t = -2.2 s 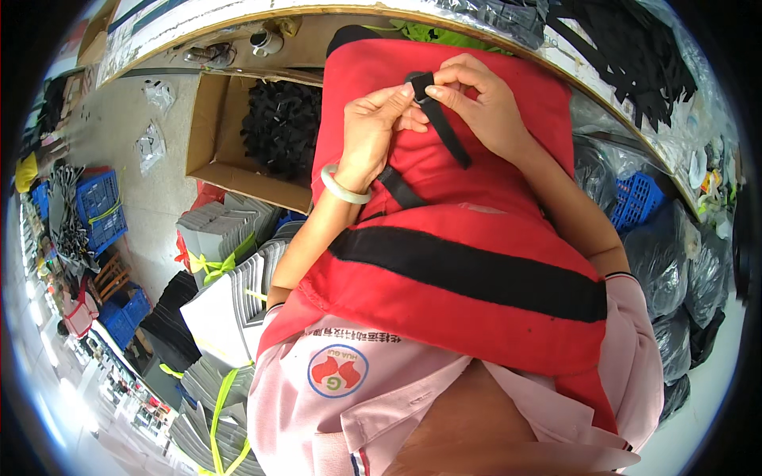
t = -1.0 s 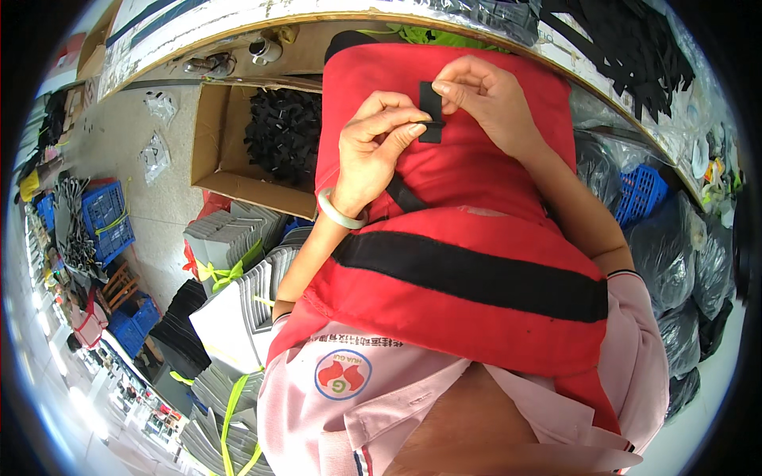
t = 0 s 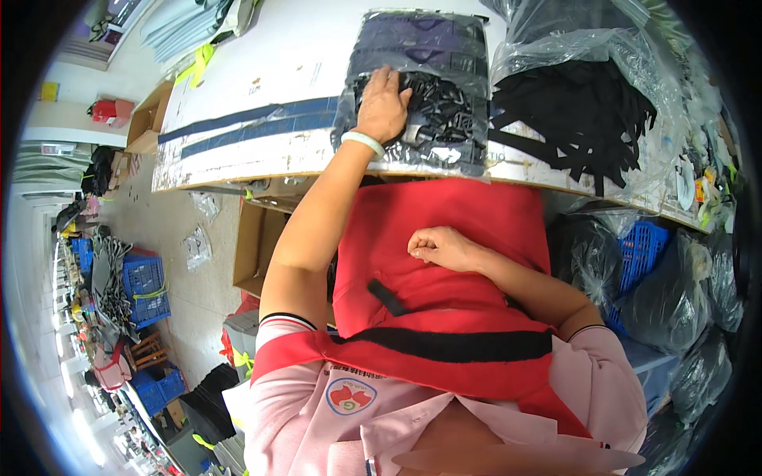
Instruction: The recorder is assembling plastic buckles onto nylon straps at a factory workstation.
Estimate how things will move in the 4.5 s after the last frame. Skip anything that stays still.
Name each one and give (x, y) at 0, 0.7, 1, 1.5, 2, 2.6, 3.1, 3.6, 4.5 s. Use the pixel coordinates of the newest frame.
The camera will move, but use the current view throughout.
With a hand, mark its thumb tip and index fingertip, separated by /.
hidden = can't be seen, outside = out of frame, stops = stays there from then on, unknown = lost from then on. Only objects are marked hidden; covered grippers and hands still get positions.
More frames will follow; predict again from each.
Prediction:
clear plastic bag of buckles: (417, 93) (417, 93) (415, 104) (426, 87) (424, 106) (423, 98) (418, 110) stops
handful of black buckles: hidden hidden hidden hidden hidden (403, 90) (383, 135) (397, 256) (398, 253)
left hand: (411, 91)/(398, 71) (404, 94)/(404, 79) (429, 41)/(409, 18) (431, 46)/(413, 1) (440, 76)/(428, 57) (409, 58)/(408, 66) (381, 99)/(392, 112) (397, 218)/(412, 224) (398, 226)/(401, 227)
right hand: (416, 253)/(416, 253) (425, 234)/(423, 236) (420, 236)/(417, 239) (424, 233)/(420, 236) (423, 231)/(421, 234) (424, 230)/(423, 233) (444, 180)/(439, 164) (427, 232)/(421, 223) (429, 219)/(421, 228)

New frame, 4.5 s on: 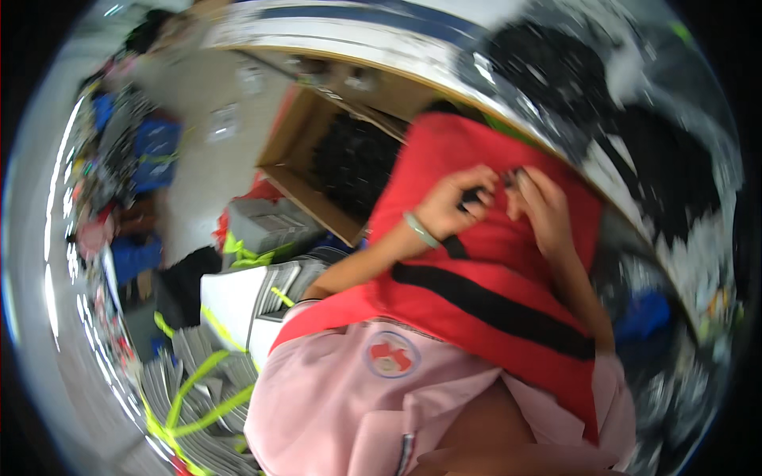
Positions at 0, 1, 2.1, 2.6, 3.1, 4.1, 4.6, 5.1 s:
handful of black buckles: (470, 198) (483, 204) (496, 186) (495, 183) (486, 177) (481, 192) (481, 195) (478, 198)
black plastic buckle: (512, 180) (508, 198) (526, 170) (526, 165) (518, 164) (508, 169) (509, 177) (509, 182)
black nylon strap: hidden hidden (626, 192) (543, 217) (542, 211) (522, 180) (513, 192) (506, 182)
left hand: (482, 172)/(484, 174) (505, 199)/(512, 188) (519, 171)/(520, 173) (517, 176)/(516, 170) (509, 174)/(507, 168) (500, 168)/(506, 167) (502, 183)/(506, 172) (500, 190)/(506, 179)
right hand: (523, 180)/(509, 184) (517, 196)/(500, 213) (630, 150)/(633, 147) (540, 178)/(533, 185) (535, 173)/(528, 177) (534, 180)/(530, 174) (520, 180)/(520, 187) (529, 177)/(520, 178)

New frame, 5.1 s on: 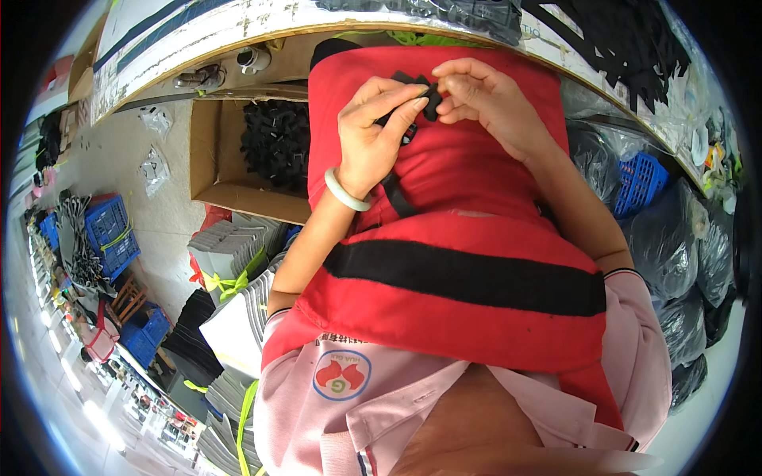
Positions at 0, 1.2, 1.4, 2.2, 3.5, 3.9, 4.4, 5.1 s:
handful of black buckles: (401, 129) (308, 171) (358, 145) (407, 142) (399, 107) (409, 114) (410, 124) (390, 125)
black plastic buckle: hidden hidden (365, 148) (433, 110) (435, 80) (437, 82) (433, 93) (436, 109)
black nylon strap: hidden hidden hidden hidden (488, 130) (475, 115) (450, 117) (434, 120)
left hand: (423, 107)/(424, 92) (289, 139)/(301, 129) (344, 110)/(362, 108) (419, 106)/(432, 118) (431, 97)/(429, 84) (435, 101)/(431, 90) (417, 88)/(429, 89) (429, 115)/(433, 99)
right hand: (452, 77)/(443, 82) (371, 159)/(353, 144) (380, 146)/(372, 140) (525, 40)/(520, 30) (459, 87)/(457, 103) (460, 79)/(452, 91) (450, 90)/(443, 79) (450, 93)/(440, 103)

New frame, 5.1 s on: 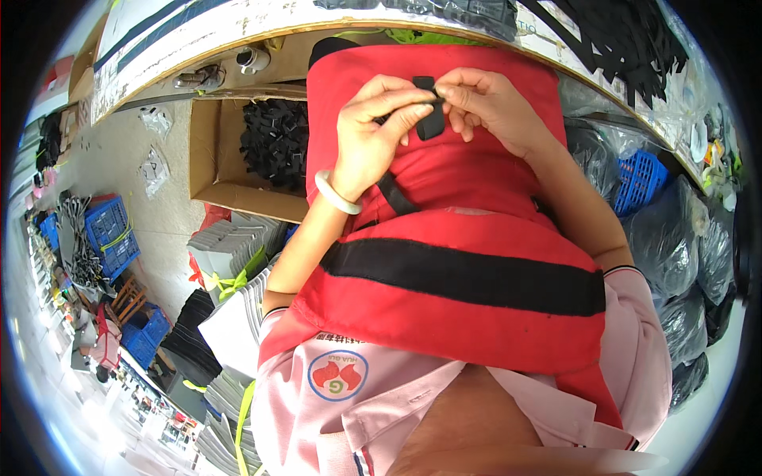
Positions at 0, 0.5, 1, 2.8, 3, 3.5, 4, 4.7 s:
handful of black buckles: (385, 120) (380, 136) hidden (384, 156) (390, 143) (399, 141) (400, 145) (394, 106)
black plastic buckle: (431, 104) (433, 120) (424, 131) hidden hidden hidden hidden hidden
black plastic buckle: hidden hidden hidden (411, 111) (411, 111) (419, 98) (424, 101) (428, 81)
black nylon strap: hidden hidden hidden hidden hidden (533, 4) (554, 18) (477, 127)
left hand: (423, 110)/(427, 94) (422, 131)/(428, 119) (414, 141)/(419, 128) (400, 120)/(406, 97) (410, 116)/(417, 103) (409, 97)/(419, 101) (416, 103)/(423, 111) (425, 96)/(423, 88)
right hand: (444, 87)/(435, 99) (438, 91)/(437, 87) (427, 109)/(417, 104) (425, 104)/(415, 105) (435, 101)/(424, 105) (531, 11)/(535, 0) outside (447, 85)/(444, 103)

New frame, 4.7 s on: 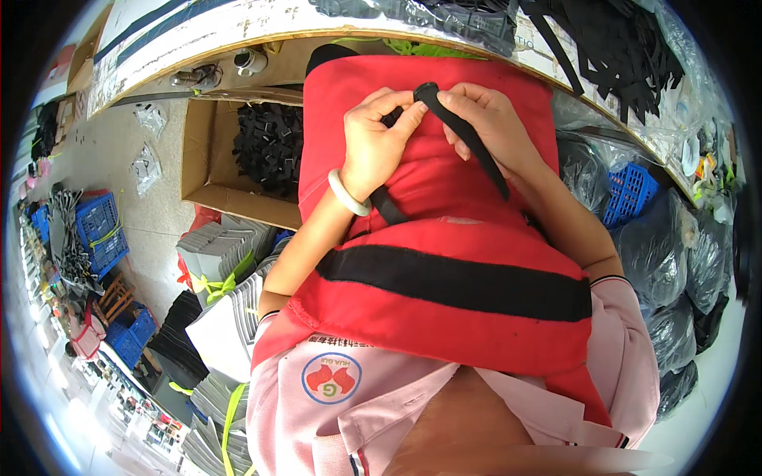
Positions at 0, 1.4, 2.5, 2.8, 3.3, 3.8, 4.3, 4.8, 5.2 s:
handful of black buckles: (392, 117) (384, 125) (262, 187) (301, 171) (360, 150) (381, 135) (385, 138) (395, 119) (390, 121)
black nylon strap: (473, 140) (430, 116) (229, 150) hidden hidden hidden hidden hidden hidden
black plastic buckle: hidden hidden hidden hidden (402, 116) (410, 111) (398, 106) (427, 107) (423, 105)
black nylon strap: (557, 50) (557, 50) (557, 50) (557, 50) (557, 50) (557, 50) (543, 22) (475, 158) (463, 148)
left hand: (423, 107)/(421, 100) (416, 110)/(417, 98) (255, 157)/(264, 141) (378, 119)/(408, 116) (354, 110)/(370, 115) (412, 127)/(417, 124) (383, 101)/(398, 107) (424, 119)/(422, 116) (417, 121)/(413, 113)
right hand: (445, 98)/(441, 116) (438, 96)/(437, 103) (390, 140)/(381, 135) (393, 154)/(385, 141) (417, 111)/(412, 124) (426, 111)/(422, 120) (546, 27)/(555, 28) (446, 122)/(449, 135) (440, 112)/(432, 117)

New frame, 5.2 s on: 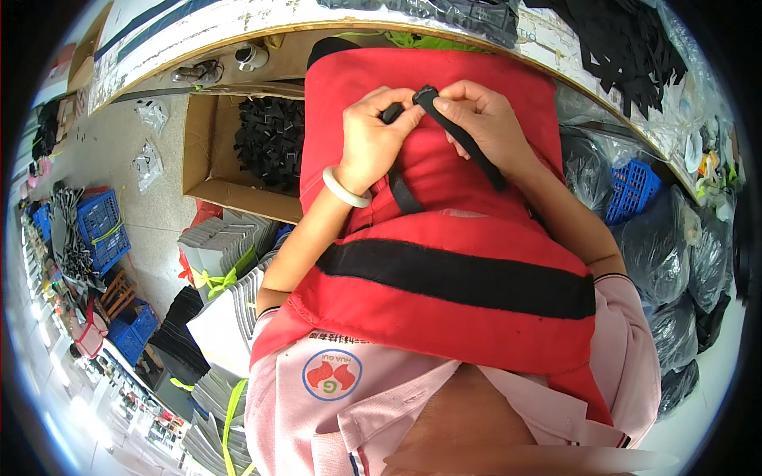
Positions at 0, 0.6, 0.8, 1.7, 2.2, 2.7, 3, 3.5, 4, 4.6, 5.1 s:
handful of black buckles: (392, 113) (408, 126) (404, 120) (382, 125) (386, 147) (290, 150) (253, 171) (318, 124) (376, 123) (410, 132) (392, 129)
black plastic buckle: (425, 96) (432, 100) (422, 92) (423, 106) (434, 130) hidden hidden hidden hidden hidden hidden
black nylon strap: (466, 139) (445, 116) (437, 105) (424, 116) (431, 131) hidden hidden hidden hidden hidden hidden
pile of black nylon straps: (625, 45) (625, 45) (625, 45) (625, 45) (625, 45) (625, 45) (619, 36) (605, 24) stops
black plastic buckle: hidden hidden hidden hidden hidden hidden hidden hidden (385, 108) (426, 101) (411, 87)
black nylon strap: hidden hidden hidden hidden hidden hidden hidden hidden hidden (455, 109) (445, 128)
left hand: (419, 113)/(415, 104) (413, 93)/(426, 98) (414, 88)/(421, 89) (419, 115)/(422, 99) (426, 137)/(432, 127) (280, 155)/(280, 136) (234, 151)/(243, 142) (308, 104)/(320, 91) (388, 111)/(397, 105) (415, 96)/(425, 94) (402, 97)/(416, 95)
right hand: (442, 103)/(434, 108) (444, 95)/(443, 89) (449, 99)/(457, 107) (437, 115)/(439, 124) (439, 102)/(435, 106) (415, 116)/(409, 101) (620, 63)/(633, 61) outside (585, 10)/(600, 4) (440, 105)/(426, 96) (434, 99)/(432, 112)

